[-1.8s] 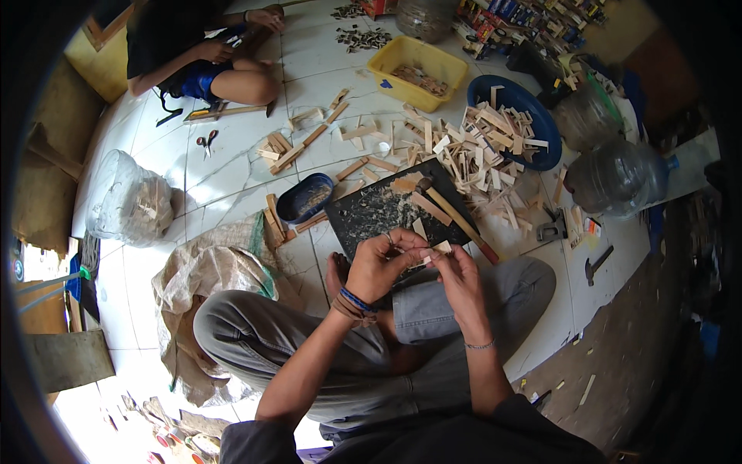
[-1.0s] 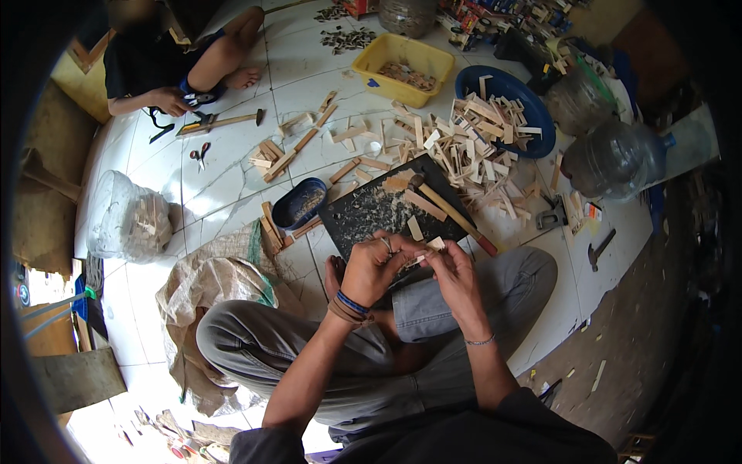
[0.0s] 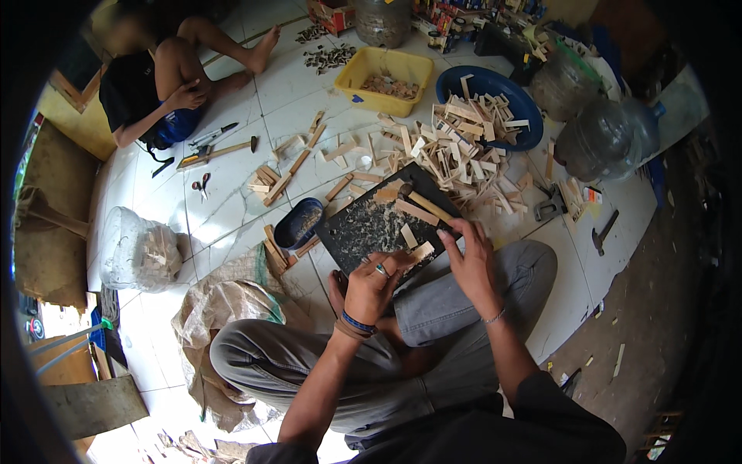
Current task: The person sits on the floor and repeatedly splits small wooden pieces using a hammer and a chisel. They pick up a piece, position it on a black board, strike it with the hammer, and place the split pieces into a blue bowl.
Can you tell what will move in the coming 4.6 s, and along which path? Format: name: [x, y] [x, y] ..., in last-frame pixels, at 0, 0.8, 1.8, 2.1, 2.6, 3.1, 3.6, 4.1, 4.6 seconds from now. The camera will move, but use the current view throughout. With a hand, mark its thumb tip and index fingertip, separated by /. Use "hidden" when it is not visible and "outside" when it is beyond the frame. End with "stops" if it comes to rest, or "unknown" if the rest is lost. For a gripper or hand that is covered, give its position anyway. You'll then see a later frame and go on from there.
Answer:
wooden-handled hammer with red end: [436, 211] [454, 237] [462, 278] [461, 280] [428, 216] [419, 214] [423, 212] stops
left hand: [403, 269]/[411, 260] [407, 264]/[385, 241] [411, 267]/[393, 254] [413, 267]/[394, 252] [408, 267]/[389, 253] [412, 275]/[401, 250] [417, 272]/[409, 255] stops
right hand: [443, 235]/[451, 223] [489, 279]/[487, 259] [498, 311]/[488, 284] [496, 311]/[486, 284] [427, 252]/[436, 256] [419, 250]/[425, 253] [422, 247]/[428, 257] stops

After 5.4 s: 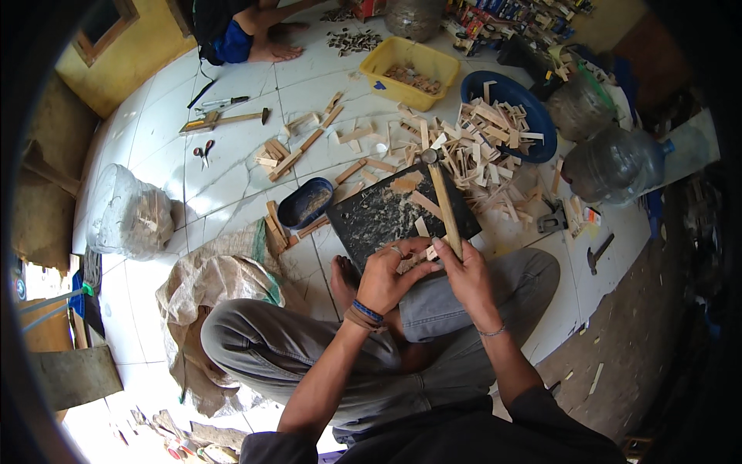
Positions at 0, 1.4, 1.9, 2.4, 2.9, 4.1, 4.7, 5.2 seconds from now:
wooden-handled hammer with red end: [444, 203] [476, 273] [483, 272] [478, 275] [521, 262] [527, 280] [533, 273] [484, 215]
joined wooden strip assembly: [421, 256] [430, 254] [433, 250] [428, 253] [435, 250] [436, 250] [436, 250] [433, 245]
left hand: [432, 266]/[425, 246] [427, 264]/[424, 258] [428, 263]/[424, 260] [430, 264]/[419, 232] [432, 263]/[416, 230] [432, 264]/[424, 253] [434, 265]/[424, 250] [431, 260]/[427, 234]
right hand: [438, 242]/[439, 250] [497, 312]/[497, 280] [502, 312]/[501, 282] [504, 312]/[502, 281] [509, 308]/[514, 276] [506, 315]/[511, 285] [510, 315]/[518, 284] [495, 246]/[498, 224]

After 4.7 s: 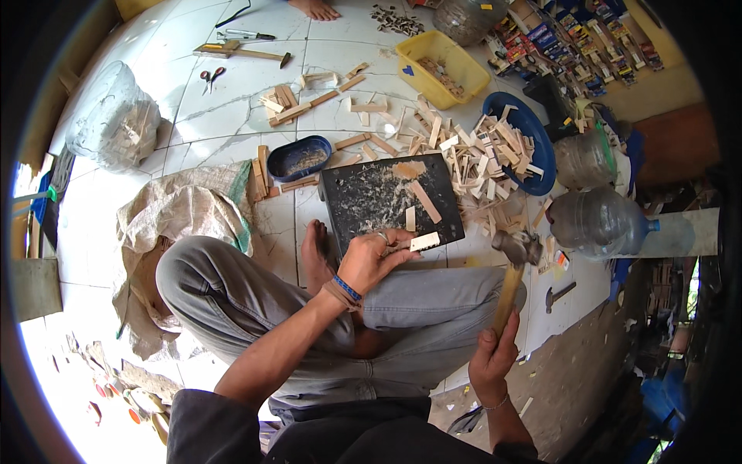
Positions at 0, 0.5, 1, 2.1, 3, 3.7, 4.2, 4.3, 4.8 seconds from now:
wooden-handled hammer with red end: [508, 292] [472, 224] [449, 210] stops
joined wooden strip assembly: [420, 242] [421, 237] [416, 240] [404, 247] [413, 240] [379, 221] [396, 230] [403, 236] [414, 242]
short pale wooden slat: [410, 218] [410, 218] [410, 218] [410, 218] [410, 218] [407, 220] [431, 238] [434, 241] [428, 242]
left hand: [413, 256]/[408, 240] [414, 251]/[418, 224] [406, 252]/[406, 231] [395, 254]/[400, 240] [390, 267]/[411, 247] [377, 221]/[375, 200] [405, 243]/[401, 219] [413, 248]/[409, 220] [418, 254]/[415, 230]
right hand: [475, 325]/[491, 298] [474, 257]/[482, 237] [448, 242]/[447, 231] [421, 243]/[405, 250] [433, 211]/[411, 221] [404, 231]/[419, 225] [435, 247]/[435, 235] stops

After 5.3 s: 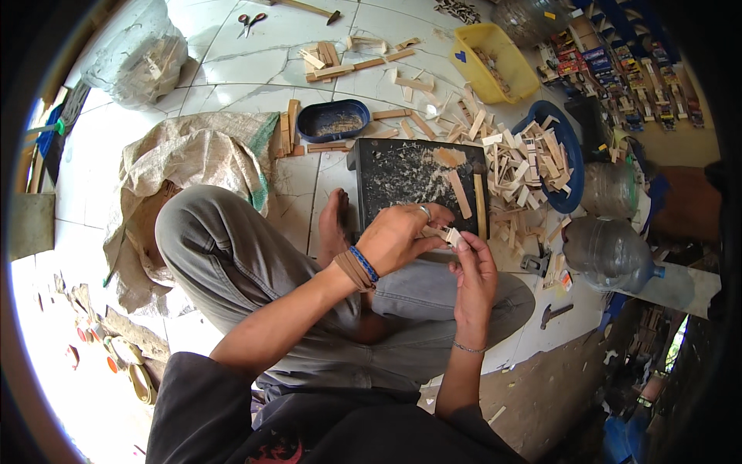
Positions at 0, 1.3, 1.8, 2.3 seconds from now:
joined wooden strip assembly: [439, 233] [448, 213] [444, 210] [434, 206]
left hand: [443, 244]/[447, 218] [447, 238]/[437, 216] [441, 209]/[438, 217] [434, 204]/[427, 210]

